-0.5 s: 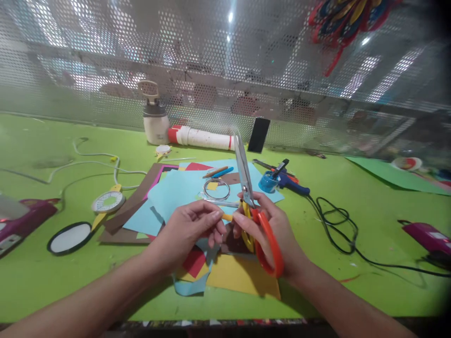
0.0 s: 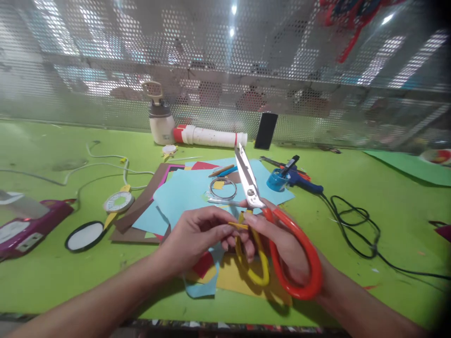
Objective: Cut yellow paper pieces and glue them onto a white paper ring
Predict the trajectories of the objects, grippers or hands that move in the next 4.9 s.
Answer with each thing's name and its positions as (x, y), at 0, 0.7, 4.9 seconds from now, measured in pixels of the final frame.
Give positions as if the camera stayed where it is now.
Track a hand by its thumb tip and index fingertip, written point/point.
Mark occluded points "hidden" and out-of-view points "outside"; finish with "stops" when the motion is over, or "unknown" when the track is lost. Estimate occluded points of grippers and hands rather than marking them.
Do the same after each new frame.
small yellow paper piece: (238, 225) (233, 224) (215, 187)
left hand: (236, 228)/(238, 228) (236, 224)/(235, 233) (218, 187)/(222, 190)
right hand: (246, 216)/(239, 210) (242, 228)/(239, 209) unknown

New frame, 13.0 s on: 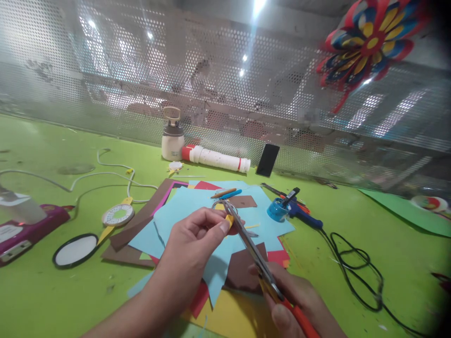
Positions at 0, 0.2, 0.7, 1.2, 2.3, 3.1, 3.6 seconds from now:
scissors with red and yellow handles: (264, 270) (265, 271) (272, 257) (291, 237) (311, 240) (298, 240) (294, 244)
small yellow paper piece: (230, 219) (229, 220) (231, 218) (253, 244) (275, 244) (265, 249) (262, 246)
left hand: (230, 220)/(229, 233) (231, 219)/(230, 234) (233, 220)/(232, 232) (256, 242)/(251, 253) (277, 243)/(270, 253) (264, 245)/(260, 256) (265, 245)/(259, 253)
right hand: (271, 304)/(247, 281) (270, 302)/(245, 281) (275, 271)/(257, 264) (280, 260)/(271, 240) (285, 248)/(282, 223) (277, 252)/(274, 230) (270, 252)/(273, 228)

